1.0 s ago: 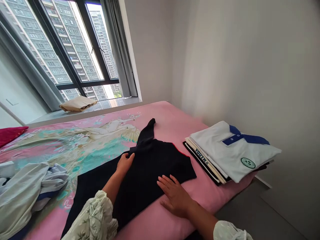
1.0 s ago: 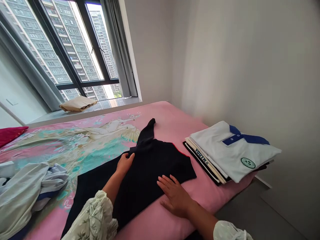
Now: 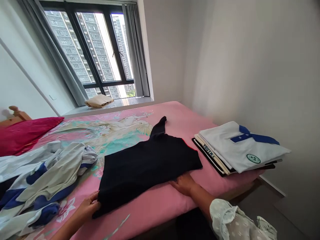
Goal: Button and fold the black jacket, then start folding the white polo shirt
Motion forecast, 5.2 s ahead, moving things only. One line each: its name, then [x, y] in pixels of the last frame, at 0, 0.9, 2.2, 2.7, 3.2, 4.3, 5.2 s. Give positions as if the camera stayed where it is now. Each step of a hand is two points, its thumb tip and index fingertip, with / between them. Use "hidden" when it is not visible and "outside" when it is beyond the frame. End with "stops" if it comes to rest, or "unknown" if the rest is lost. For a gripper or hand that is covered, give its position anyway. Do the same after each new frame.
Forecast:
left hand: [107, 198]/[107, 198] [104, 172]/[105, 172] [118, 177]/[115, 183] [110, 190]/[107, 185] [138, 191]/[137, 177] [136, 181]/[132, 170] [136, 182]/[132, 171]
right hand: [170, 181]/[169, 172] [170, 182]/[170, 172] [167, 175]/[172, 175] [177, 177]/[179, 171] [153, 183]/[151, 171] [166, 162]/[168, 152] [155, 167]/[153, 157]

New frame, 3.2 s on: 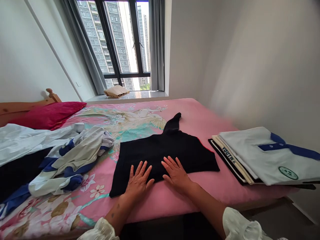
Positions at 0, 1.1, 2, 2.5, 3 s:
left hand: [150, 179]/[150, 166] [149, 169]/[145, 159] [148, 170]/[145, 159] [161, 149]/[160, 152] [174, 142]/[174, 143]
right hand: [166, 174]/[164, 162] [179, 157]/[181, 148] [168, 160]/[167, 150] [166, 162]/[164, 152] [170, 163]/[167, 155]

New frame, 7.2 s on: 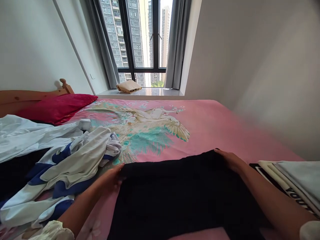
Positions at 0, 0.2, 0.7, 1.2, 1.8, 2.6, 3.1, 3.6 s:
black jacket with red-trimmed collar: [178, 193] [179, 193] [182, 194] [182, 194] [182, 194] [187, 188] stops
left hand: [126, 163]/[125, 171] [133, 165]/[132, 166] [135, 167]/[133, 159] [134, 176]/[143, 167] [155, 179]/[153, 164] [153, 179]/[151, 164] unknown
right hand: [213, 150]/[214, 153] [214, 150]/[214, 152] [197, 147]/[196, 142] [178, 173]/[171, 164] [165, 169]/[169, 159] [214, 145]/[216, 152] [215, 148]/[215, 153] [216, 153]/[216, 152]

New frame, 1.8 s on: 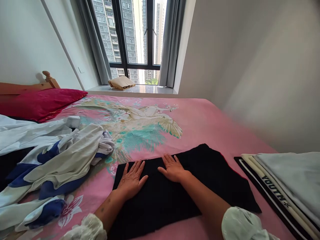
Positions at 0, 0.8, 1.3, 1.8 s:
black jacket with red-trimmed collar: [179, 188] [179, 181] stops
right hand: [158, 165]/[162, 156] [204, 142]/[206, 148] [204, 144]/[205, 149] [206, 148]/[205, 148]

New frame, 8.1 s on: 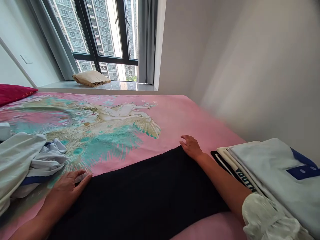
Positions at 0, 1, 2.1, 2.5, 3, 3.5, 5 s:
black jacket with red-trimmed collar: [149, 192] [149, 192] [149, 192] [149, 192] [149, 192] [149, 192] [156, 192]
left hand: [95, 178]/[92, 172] [165, 193]/[166, 176] [196, 173]/[195, 171] [197, 175]/[194, 176] [194, 170]/[193, 169] [179, 172]/[180, 176] [166, 161]/[169, 158]
right hand: [180, 143]/[179, 139] [241, 209]/[235, 186] [238, 194]/[233, 184] [240, 199]/[235, 183] [242, 196]/[234, 185] [234, 191]/[231, 183] [175, 170]/[171, 167]

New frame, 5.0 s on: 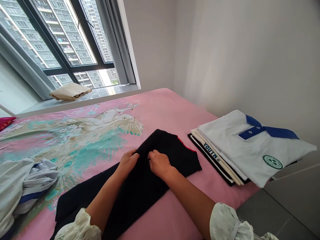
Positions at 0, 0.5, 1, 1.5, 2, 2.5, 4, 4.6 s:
black jacket with red-trimmed collar: [136, 181] [132, 190] [132, 190] [132, 190] [124, 205] [118, 210] [111, 215] [111, 215]
left hand: [140, 155]/[145, 152] [149, 188]/[147, 170] [96, 230]/[92, 209] outside outside outside outside outside
right hand: [152, 160]/[149, 159] [173, 156]/[175, 147] [149, 183]/[146, 170] outside/[63, 239] [78, 191]/[90, 174] outside outside outside

